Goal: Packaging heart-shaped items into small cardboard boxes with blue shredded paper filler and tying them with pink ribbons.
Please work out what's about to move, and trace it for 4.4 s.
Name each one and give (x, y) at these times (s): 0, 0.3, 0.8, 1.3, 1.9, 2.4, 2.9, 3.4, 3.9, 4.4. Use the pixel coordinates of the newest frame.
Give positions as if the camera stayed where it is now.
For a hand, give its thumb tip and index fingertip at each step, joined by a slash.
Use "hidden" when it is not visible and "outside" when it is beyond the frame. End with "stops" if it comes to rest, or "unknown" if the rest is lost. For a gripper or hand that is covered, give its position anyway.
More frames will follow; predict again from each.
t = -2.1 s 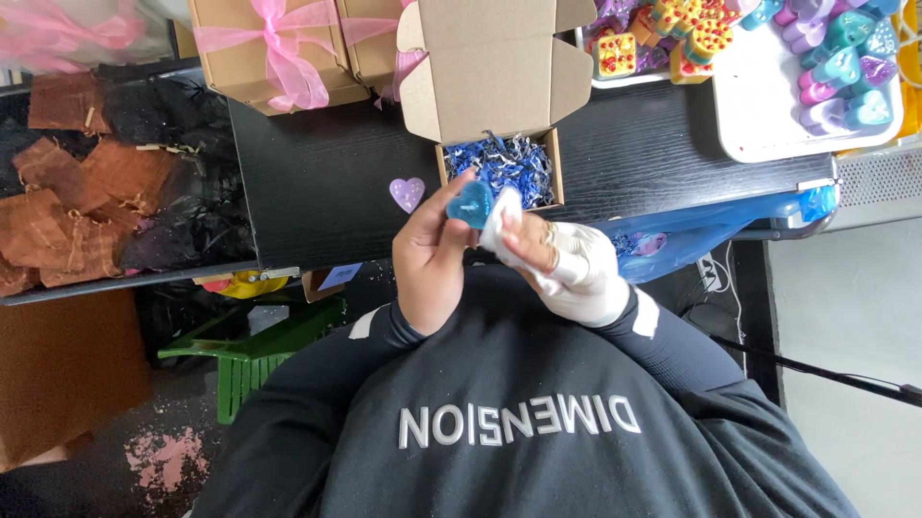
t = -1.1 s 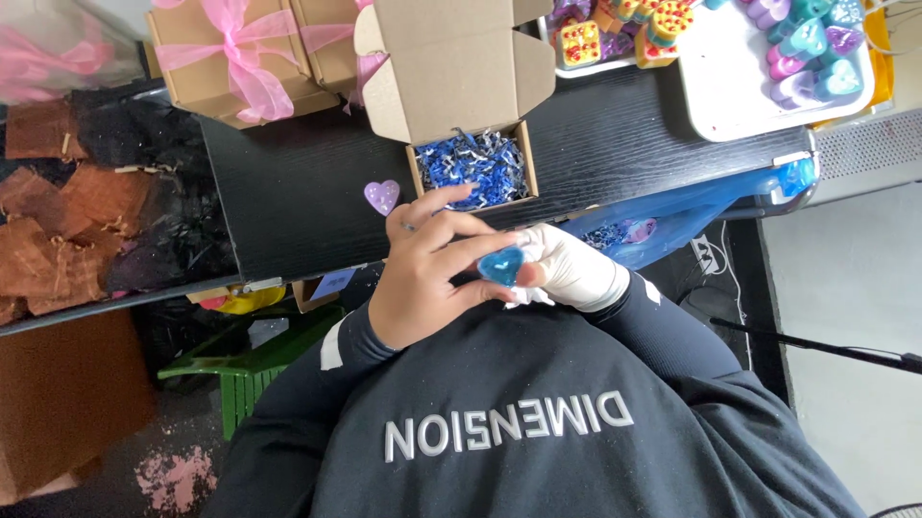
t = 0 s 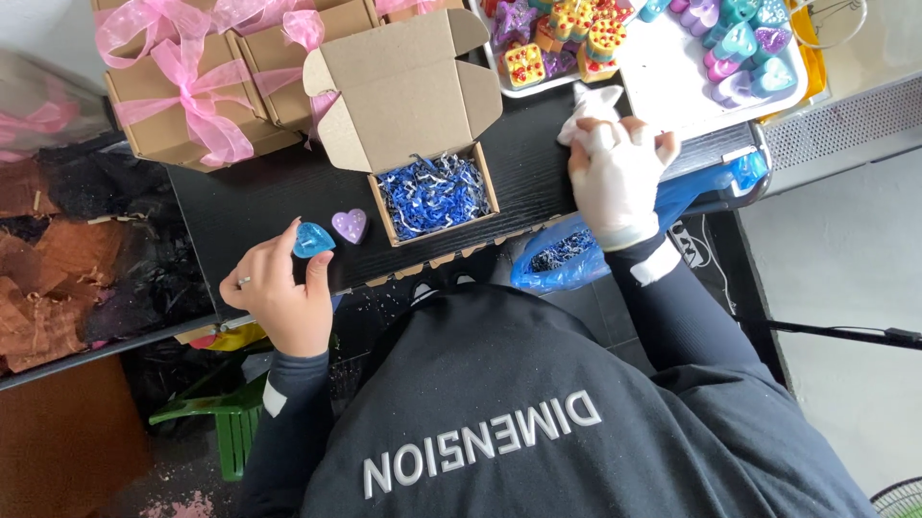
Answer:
blue heart-shaped soap: (313, 240) (310, 244) (309, 255) (301, 266) stops
crumpled white tissue: (591, 112) (598, 113) (602, 128) stops
brown organza drawstring pouch: hidden hidden hidden hidden hidden (95, 254) outside (228, 308) (260, 332) (294, 342)
brown organza drawstring pouch: hidden hidden hidden hidden hidden (92, 258) outside (188, 304) (162, 341) (235, 328)
left hand: (333, 247)/(298, 223) (332, 250)/(302, 226) (338, 269)/(313, 235) (163, 266)/(122, 245) (40, 246)/outside (98, 246)/(76, 251) outside (195, 307)/(195, 310) (115, 328)/(183, 316) (279, 341)/(262, 322)
right hand: (575, 148)/(584, 129) (595, 128)/(602, 114) (542, 210)/(542, 198) (424, 283)/(410, 291) (405, 270)/(392, 279) (407, 269)/(389, 278) (384, 273)/(370, 286) (256, 334)/(257, 275) (286, 308)/(283, 301) (281, 328)/(271, 292)

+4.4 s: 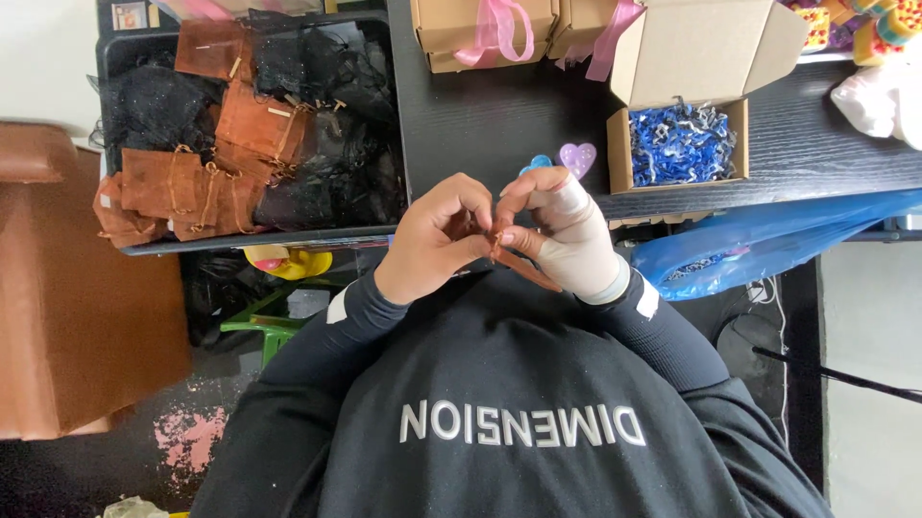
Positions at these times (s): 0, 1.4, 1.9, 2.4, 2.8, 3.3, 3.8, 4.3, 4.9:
blue heart-shaped soap: (537, 167) (529, 180) (561, 219) (558, 206) (525, 211) (506, 188) (501, 182) (506, 183) (487, 199)
brown organza drawstring pouch: (516, 253) (479, 199) (530, 208) (526, 206) (520, 203) (509, 185) (506, 183) (500, 204) (497, 196)
brown organza drawstring pouch: (458, 226) (375, 183) (425, 183) (420, 185) (423, 184) (404, 196) (401, 200) (393, 182) (402, 166)
left hand: (499, 249)/(487, 226) (490, 227)/(482, 174) (528, 235)/(526, 183) (522, 234)/(519, 184) (522, 231)/(520, 184) (513, 207)/(499, 162) (512, 207)/(496, 151) (497, 167)/(495, 164) (501, 149)/(497, 149)
right hand: (499, 238)/(513, 196) (539, 191)/(520, 153) (531, 252)/(574, 198) (526, 241)/(577, 187) (504, 247)/(532, 191) (504, 225)/(532, 169) (506, 195)/(522, 188) (514, 191)/(529, 189) (519, 188)/(530, 185)

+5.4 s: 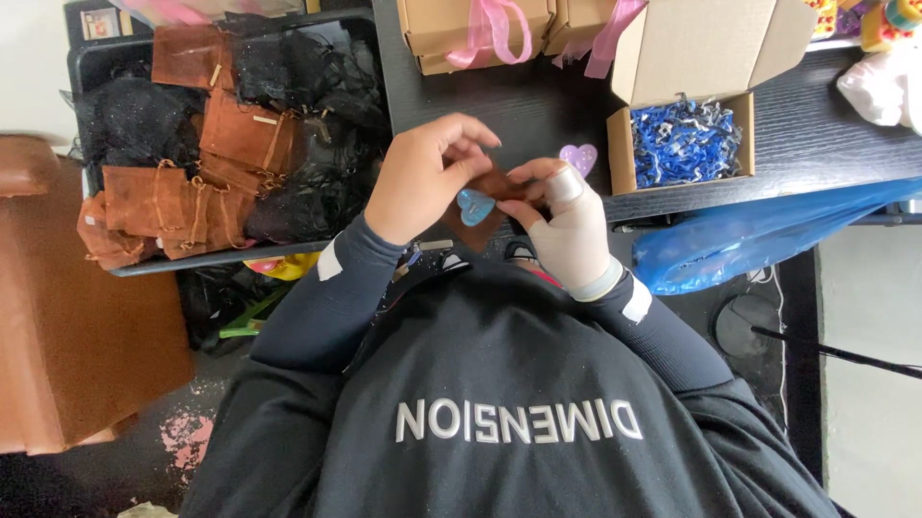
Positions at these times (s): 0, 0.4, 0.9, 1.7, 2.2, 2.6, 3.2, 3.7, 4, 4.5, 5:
blue heart-shaped soap: (474, 207) (483, 206) (443, 162) stops
purple heart-shaped soap: (579, 158) (579, 158) (572, 169) (559, 226) (549, 238) (547, 236) (575, 259) (574, 255) (630, 229) (611, 213) (601, 207)
brown organza drawstring pouch: (477, 210) (485, 206) (445, 158) stops
brown organza drawstring pouch: hidden hidden hidden (494, 217) (477, 227) (496, 230) (507, 273) (544, 254) (562, 243) (556, 213) (557, 206)
left hand: (485, 159)/(490, 142) (471, 118)/(451, 108) (456, 130)/(464, 81) (494, 208)/(476, 140) (494, 215)/(475, 177) (491, 233)/(486, 180) (504, 253)/(486, 245) (568, 323)/(581, 188) (563, 268)/(584, 201) (560, 230)/(578, 175) (565, 232)/(574, 185)
right hand: (505, 206)/(517, 177) (531, 234)/(529, 208) (574, 193)/(565, 144) (550, 261)/(557, 202) (536, 273)/(558, 213) (539, 272)/(554, 216) (572, 299)/(576, 236) (564, 289)/(583, 230) (604, 259)/(638, 206) (594, 244)/(607, 194) (577, 231)/(600, 189)

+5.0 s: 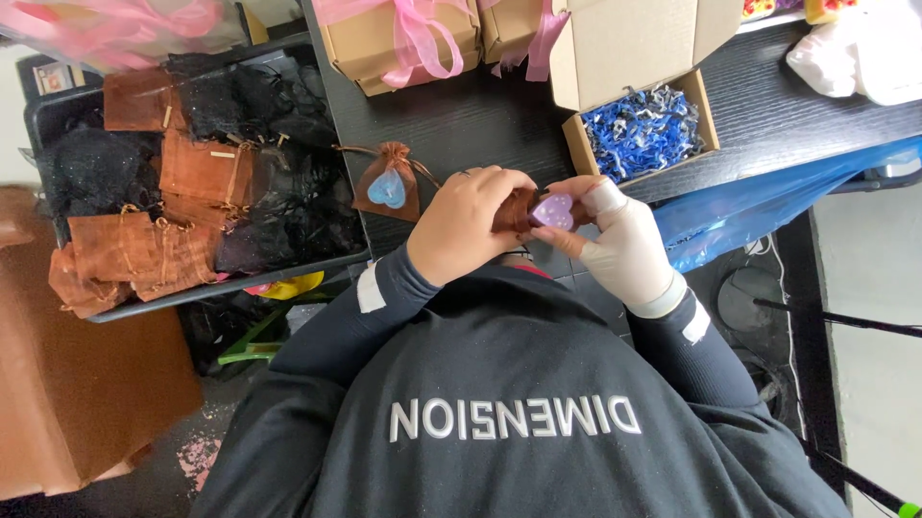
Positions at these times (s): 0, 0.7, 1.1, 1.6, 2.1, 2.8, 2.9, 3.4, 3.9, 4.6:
blue heart-shaped soap: (386, 190) (386, 190) (386, 190) (386, 190) (386, 190) (386, 190) (386, 190) (386, 190) (395, 177) (659, 130)
purple heart-shaped soap: (553, 211) (519, 206) (500, 210) (510, 205) (517, 205) (525, 202) (525, 201) (533, 196) (706, 104) (699, 103)
brown organza drawstring pouch: (388, 186) (388, 186) (388, 186) (388, 186) (388, 186) (388, 186) (388, 186) (388, 186) (399, 174) (671, 138)
brown organza drawstring pouch: (516, 211) (515, 207) (508, 204) (517, 200) (527, 196) (525, 199) (526, 198) (537, 193) (713, 99) (703, 98)
left hand: (528, 236)/(530, 190) (525, 233)/(533, 167) (527, 222)/(536, 151) (515, 166)/(528, 152) (517, 153)/(515, 132) (480, 135)/(480, 129) (487, 144)/(489, 134) (490, 176)/(490, 161) (438, 190)/(379, 140) (625, 146)/(676, 74)
right hand: (539, 235)/(557, 190) (513, 230)/(526, 173) (519, 209)/(523, 167) (536, 192)/(543, 162) (560, 201)/(577, 154) (578, 211)/(596, 174) (556, 217)/(584, 160) (548, 178)/(566, 146) (744, 74)/(735, 70) (702, 108)/(714, 63)

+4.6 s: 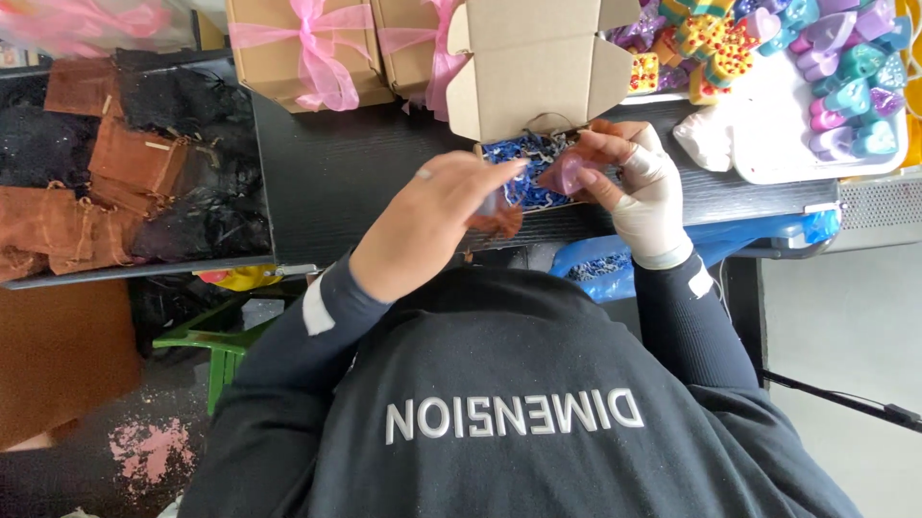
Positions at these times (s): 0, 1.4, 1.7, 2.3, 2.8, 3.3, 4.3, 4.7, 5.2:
blue heart-shaped soap: (487, 204) (484, 194) (485, 193) (489, 196) (492, 195) (492, 184) stops
purple heart-shaped soap: (571, 174) (533, 198) (536, 196) (531, 195) (540, 201) (538, 192) stops
brown organza drawstring pouch: (494, 213) (482, 204) (484, 203) (489, 205) (492, 204) (490, 191) stops
brown organza drawstring pouch: (573, 170) (531, 196) (531, 197) (529, 197) (536, 200) (535, 191) stops
small cardboard box with blue shredded paper: (536, 168) (508, 199) (514, 199) (514, 199) (514, 199) (514, 199) (515, 195) (509, 192) (509, 187)
left hand: (484, 208)/(511, 156) (485, 221)/(493, 178) (485, 219)/(494, 179) (488, 215)/(497, 182) (497, 218)/(504, 172) (493, 203)/(487, 171) (492, 230)/(482, 217) (482, 261)/(466, 233) (496, 257)/(431, 137)
right hand: (576, 178)/(583, 141) (528, 225)/(534, 175) (529, 225)/(544, 170) (509, 229)/(534, 180) (516, 231)/(537, 182) (535, 221)/(579, 153) (535, 244)/(545, 230) (531, 247)/(539, 225) (595, 189)/(640, 103)

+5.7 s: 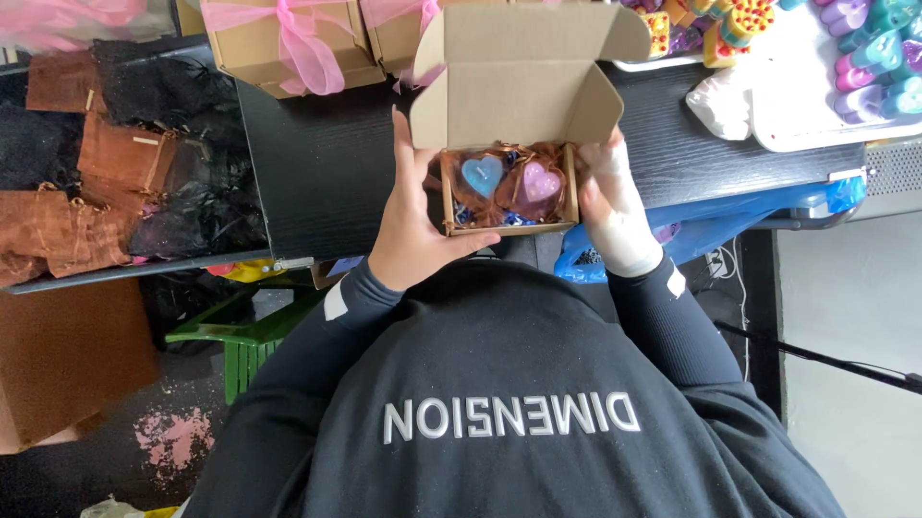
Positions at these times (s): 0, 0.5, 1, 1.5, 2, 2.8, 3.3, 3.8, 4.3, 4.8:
blue heart-shaped soap: (481, 176) (476, 180) (477, 181) (467, 180) (458, 180) hidden hidden hidden hidden hidden
purple heart-shaped soap: (540, 183) (535, 194) (537, 191) (523, 218) (517, 194) (528, 207) hidden hidden hidden hidden
brown organza drawstring pouch: (480, 183) (475, 189) (475, 189) (464, 224) (457, 188) (467, 216) hidden hidden hidden hidden
brown organza drawstring pouch: (537, 184) (534, 194) (535, 192) (523, 223) (515, 196) (525, 210) hidden hidden hidden hidden
small cardboard box with blue shredded paper: (509, 186) (504, 194) (506, 194) (498, 218) (489, 206) (501, 216) (506, 218) (508, 219) (501, 215) (502, 227)
left hand: (500, 238)/(394, 116) (483, 248)/(441, 152) (487, 242)/(425, 143) (484, 258)/(442, 149) (465, 231)/(411, 204) (470, 256)/(456, 242) (468, 279)/(430, 167) (475, 263)/(453, 194) (459, 243)/(413, 155) (457, 252)/(438, 206)
right hand: (587, 184)/(591, 100) (528, 262)/(566, 143) (524, 249)/(572, 169) (511, 282)/(564, 169) (501, 254)/(567, 148) (515, 262)/(570, 160) (532, 278)/(558, 169) (541, 257)/(568, 173) (535, 247)/(590, 157) (543, 261)/(577, 216)

